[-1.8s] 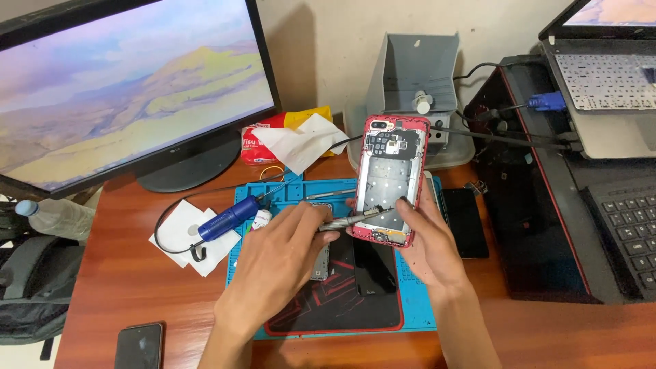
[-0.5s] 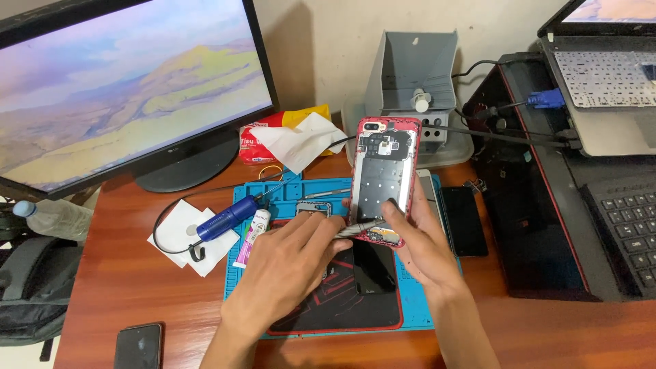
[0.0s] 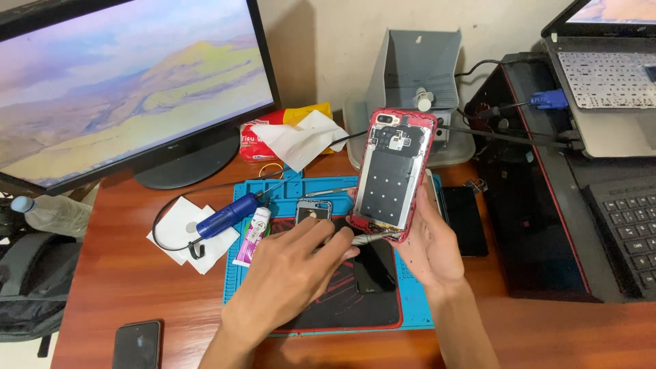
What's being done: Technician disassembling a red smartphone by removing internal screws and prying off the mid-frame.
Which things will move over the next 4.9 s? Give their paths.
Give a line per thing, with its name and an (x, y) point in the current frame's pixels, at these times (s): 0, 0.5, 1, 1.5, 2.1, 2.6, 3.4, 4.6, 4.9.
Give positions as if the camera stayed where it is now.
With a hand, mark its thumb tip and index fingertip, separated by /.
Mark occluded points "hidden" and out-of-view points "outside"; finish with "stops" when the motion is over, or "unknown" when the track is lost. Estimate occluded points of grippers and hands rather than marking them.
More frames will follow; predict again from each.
red smartphone: (393, 174) (392, 174) (391, 174) (373, 179) (364, 184) (368, 182) (369, 184) (379, 182) (383, 181)
silver precision screwdriver: (361, 240) (359, 239) (353, 242) (347, 240) (338, 245) (341, 242) (334, 244) (347, 232) (351, 238)
left hand: (352, 246)/(339, 243) (347, 245)/(336, 243) (322, 239)/(349, 239) (314, 249)/(328, 252) (334, 256)/(332, 231) (337, 251)/(319, 247) (330, 250)/(338, 218) (334, 242)/(317, 251) (351, 248)/(332, 249)
right hand: (421, 185)/(393, 156) (416, 187)/(393, 158) (411, 189)/(393, 156) (410, 189)/(372, 161) (410, 190)/(364, 164) (412, 190)/(369, 160) (416, 191)/(367, 163) (390, 202)/(391, 167) (382, 205)/(395, 161)

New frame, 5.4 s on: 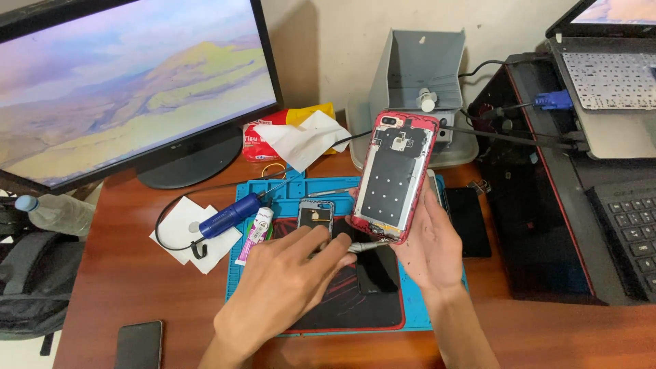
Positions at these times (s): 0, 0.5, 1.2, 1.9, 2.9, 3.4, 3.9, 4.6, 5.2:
red smartphone: (395, 177) (395, 178) (390, 178) (376, 183) (380, 182) stops
silver precision screwdriver: (358, 247) (358, 246) (348, 253) (352, 250) (345, 248) (348, 248) (348, 232) stops
left hand: (350, 254)/(337, 249) (351, 253)/(339, 248) (325, 252)/(350, 251) (351, 258)/(339, 246) (345, 258)/(353, 209) (349, 258)/(358, 216) (337, 239)/(330, 231) stops
right hand: (427, 188)/(394, 157) (426, 191)/(394, 158) (424, 191)/(389, 158) (411, 193)/(373, 164) (417, 192)/(377, 161) (417, 189)/(377, 161) (420, 189)/(380, 163) (398, 202)/(387, 161) (387, 211)/(393, 165)

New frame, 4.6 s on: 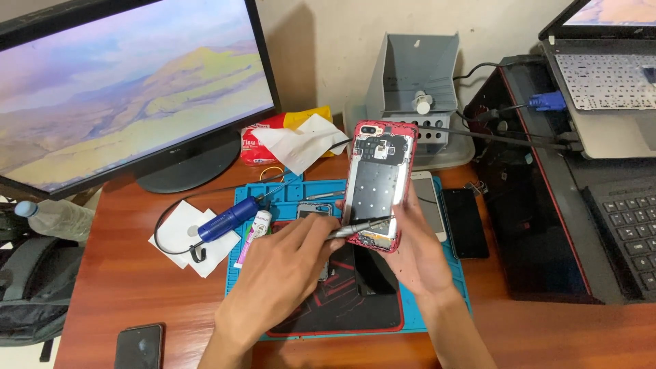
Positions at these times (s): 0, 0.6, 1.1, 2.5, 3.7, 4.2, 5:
red smartphone: (379, 186) (381, 185) (390, 180) (385, 180) (392, 177) (405, 173) (394, 179)
silver precision screwdriver: (346, 231) (346, 232) (339, 232) (334, 230) (328, 233) (336, 229) (350, 231)
left hand: (336, 242)/(332, 234) (337, 238)/(329, 233) (331, 242)/(320, 232) (329, 238)/(309, 245) (326, 245)/(328, 212) (326, 234)/(306, 238) (339, 239)/(320, 248)
right hand: (393, 203)/(382, 163) (383, 213)/(388, 167) (392, 208)/(394, 159) (378, 217)/(387, 161) (382, 219)/(390, 166) (399, 209)/(410, 153) (387, 208)/(400, 160)

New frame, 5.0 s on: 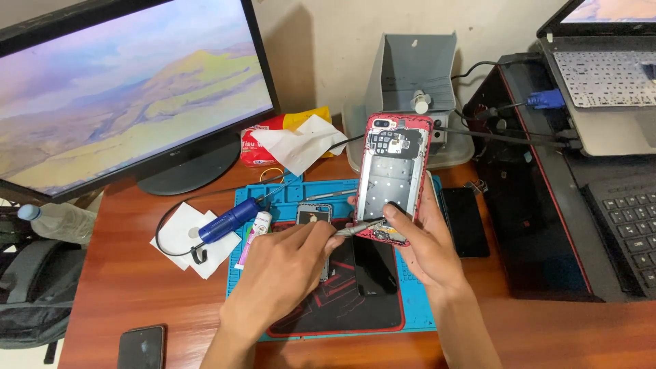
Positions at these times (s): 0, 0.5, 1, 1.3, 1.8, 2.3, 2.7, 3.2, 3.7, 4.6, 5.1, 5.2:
silver precision screwdriver: (348, 231) (340, 225) (329, 226) (334, 226) (328, 228) (324, 228) (326, 228) (328, 230) (335, 227) (344, 228) stops
left hand: (338, 239)/(319, 249) (329, 234)/(320, 231) (319, 235)/(311, 230) (293, 238)/(322, 228) (329, 241)/(321, 218) (321, 236)/(318, 195) (315, 240)/(327, 198) (325, 240)/(321, 215) (327, 237)/(318, 229) (329, 238)/(320, 241) (325, 234)/(331, 224) (305, 238)/(333, 224)

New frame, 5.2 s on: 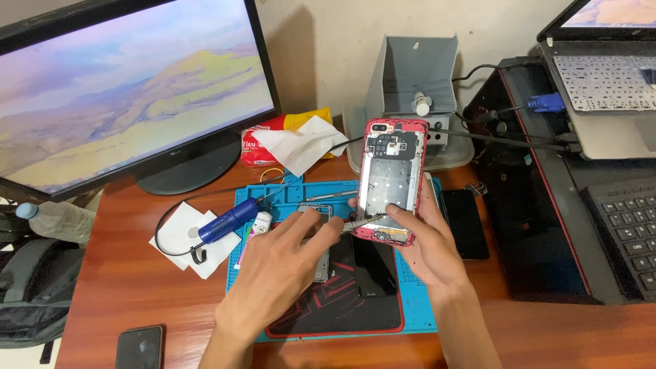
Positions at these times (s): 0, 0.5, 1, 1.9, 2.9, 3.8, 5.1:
red smartphone: (391, 180) (394, 180) (394, 180) (394, 180) (376, 203) (360, 217) (357, 228)
silver precision screwdriver: (348, 225) (343, 227) (346, 227) (348, 230) (278, 240) hidden (274, 244)
left hand: (306, 238)/(334, 225) (328, 234)/(315, 241) (335, 237)/(326, 227) (343, 242)/(328, 237) (288, 228)/(272, 236) (314, 211)/(317, 212) (260, 228)/(260, 220)
right hand: (388, 210)/(401, 163) (395, 205)/(399, 159) (390, 207)/(400, 161) (385, 205)/(397, 162) (378, 215)/(380, 177) (361, 233)/(361, 186) (359, 241)/(351, 198)

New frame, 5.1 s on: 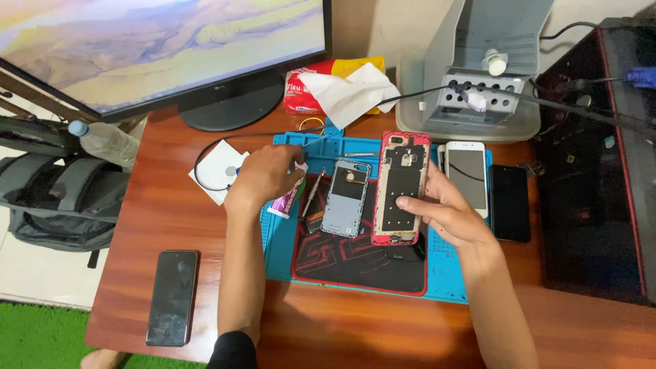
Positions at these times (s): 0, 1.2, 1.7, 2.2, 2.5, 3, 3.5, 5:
red smartphone: (401, 189) (408, 184) (416, 181) (449, 191) (463, 201) (438, 202) (407, 183) (442, 176)
flat metal pry tool: (316, 220) hidden (313, 212) (368, 155) (392, 155) (357, 164) (372, 151) (417, 218)
left hand: (300, 175)/(299, 167) (315, 232)/(307, 223) (297, 215)/(289, 222) (351, 172)/(358, 153) (383, 164)/(374, 182) (403, 176)/(375, 181) (400, 164)/(373, 173) (423, 220)/(410, 238)
right hand: (402, 202)/(399, 156) (406, 199)/(409, 153) (414, 194)/(417, 148) (419, 205)/(446, 186) (427, 201)/(462, 196) (433, 195)/(432, 201) (448, 162)/(405, 159) (454, 176)/(454, 129)

